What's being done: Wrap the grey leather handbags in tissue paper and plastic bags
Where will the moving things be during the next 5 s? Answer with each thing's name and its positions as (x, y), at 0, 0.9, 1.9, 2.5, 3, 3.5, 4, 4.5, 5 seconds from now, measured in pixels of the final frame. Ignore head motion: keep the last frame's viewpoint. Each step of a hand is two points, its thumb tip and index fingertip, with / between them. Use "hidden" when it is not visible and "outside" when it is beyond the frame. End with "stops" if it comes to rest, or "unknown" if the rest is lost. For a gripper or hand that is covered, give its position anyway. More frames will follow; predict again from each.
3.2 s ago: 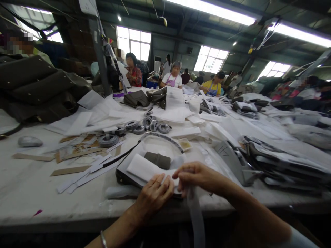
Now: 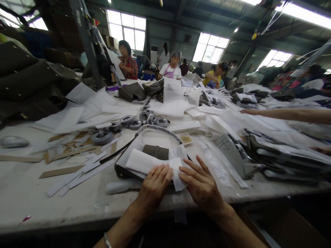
translucent plastic strip: (178, 176) (174, 184) (176, 171) (176, 167) (173, 164) (174, 156) (179, 160) (187, 160) (187, 161)
left hand: (166, 180)/(173, 170) (167, 188)/(177, 180) (168, 187)/(178, 180) (173, 180)/(174, 182) (170, 184)/(175, 186) (172, 184)/(178, 177) (175, 186)/(179, 175) (174, 184)/(179, 175) (173, 183)/(180, 175)
right hand: (185, 180)/(176, 180) (190, 213)/(181, 207) (182, 188)/(175, 192) (184, 195)/(176, 199) (178, 175)/(174, 179) (173, 169)/(174, 169) (201, 151)/(200, 148) (249, 152)/(250, 159) (270, 164)/(271, 168)

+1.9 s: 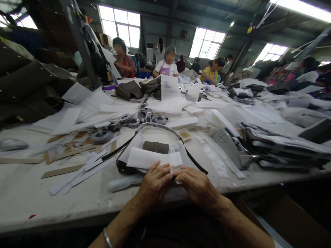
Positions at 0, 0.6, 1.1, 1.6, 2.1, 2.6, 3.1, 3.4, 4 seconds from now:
translucent plastic strip: (174, 162) (175, 160) (172, 157) (173, 151) (177, 154) (183, 153) (183, 154) (179, 154) (173, 156)
left hand: (168, 180)/(178, 173) (172, 173)/(174, 175) (170, 177)/(175, 178) (172, 177)/(178, 170) stops
right hand: (182, 179)/(175, 183) (184, 186)/(176, 190) (178, 168)/(173, 171) (173, 163)/(173, 163) (199, 144)/(199, 142) (246, 144)/(247, 151) (265, 154)/(267, 158) unknown

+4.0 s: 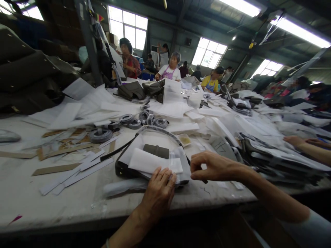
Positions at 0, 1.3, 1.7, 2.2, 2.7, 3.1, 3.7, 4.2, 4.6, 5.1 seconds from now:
folded white padding sheet: (155, 164) (155, 164) (151, 163) (154, 168) (154, 172) (155, 169) (159, 167) (161, 166) (166, 159) (160, 164)
left hand: (172, 185)/(178, 176) (173, 186)/(178, 176) (151, 176)/(154, 164) (136, 167)/(138, 167) (137, 173)/(136, 175) (133, 180)/(140, 174) (139, 187)/(147, 178) (138, 185)/(147, 177) (136, 183)/(146, 173) (135, 184)/(147, 174)
right hand: (194, 176)/(196, 178) (169, 156)/(168, 156) (159, 166)/(155, 163) (151, 187)/(147, 168) (146, 203)/(144, 174) (147, 189)/(142, 169) (154, 185)/(147, 169) (133, 157)/(132, 157) (134, 153)/(134, 154) (177, 135)/(174, 136)

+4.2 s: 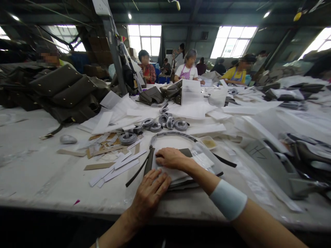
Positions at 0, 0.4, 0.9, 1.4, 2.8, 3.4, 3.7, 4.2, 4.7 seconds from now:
folded white padding sheet: (184, 169) (189, 163) (183, 168) (183, 168) (179, 168) (178, 169) (179, 168) stops
translucent plastic strip: (253, 179) (253, 179) (253, 179) (253, 179) (172, 177) (171, 179) (169, 178) (171, 177) (167, 169)
left hand: (162, 187)/(171, 179) (160, 185)/(170, 176) (159, 185)/(170, 177) (159, 186)/(170, 176) (160, 185)/(163, 174) (160, 189)/(169, 178) (161, 190)/(169, 178) (162, 187)/(169, 176) (163, 187)/(168, 175)
right hand: (156, 159)/(155, 158) (156, 155)/(156, 155) (200, 138)/(196, 138) (224, 142)/(222, 142) (162, 147)/(163, 149) (158, 145)/(158, 146) (164, 136)/(165, 138) (167, 151)/(166, 149) (161, 132)/(166, 135)

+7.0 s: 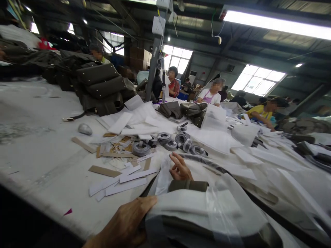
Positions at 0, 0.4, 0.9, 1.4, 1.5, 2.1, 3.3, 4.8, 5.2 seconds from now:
grey leather handbag: (199, 205) (196, 207) (190, 185) (213, 218) (216, 220) (224, 218) stops
folded white padding sheet: (197, 207) (194, 206) (182, 169) (216, 213) (219, 215) (235, 226) (239, 241) (238, 236) (238, 236)
translucent plastic strip: (161, 189) (159, 196) (152, 206) (183, 234) (187, 236) outside outside outside outside
left hand: (143, 222)/(157, 202) (145, 220)/(155, 201) (148, 211)/(149, 186) (159, 231)/(177, 211) (162, 231)/(181, 212) (185, 229)/(199, 217) (189, 240)/(201, 228) (193, 232)/(200, 229) (193, 238)/(198, 238)
right hand: (172, 169)/(169, 157) (174, 176)/(169, 175) (176, 201)/(172, 203) unknown

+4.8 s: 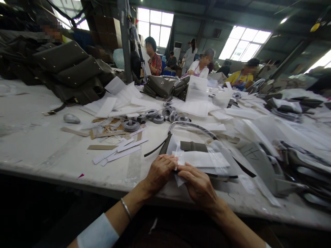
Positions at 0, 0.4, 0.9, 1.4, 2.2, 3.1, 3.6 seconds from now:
translucent plastic strip: (179, 172) (177, 174) (176, 157) (177, 157) (180, 154) (182, 154) (179, 156)
left hand: (175, 166)/(180, 164) (175, 169)/(179, 169) (177, 169)/(178, 166) (174, 160)/(177, 163) (181, 171)/(186, 163) (183, 171)/(185, 162) (180, 170)/(184, 163)
right hand: (187, 177)/(177, 177) (184, 184)/(175, 184) (178, 161)/(176, 163) (178, 159)/(179, 161) (215, 148)/(212, 148) (318, 184)/(319, 191) unknown

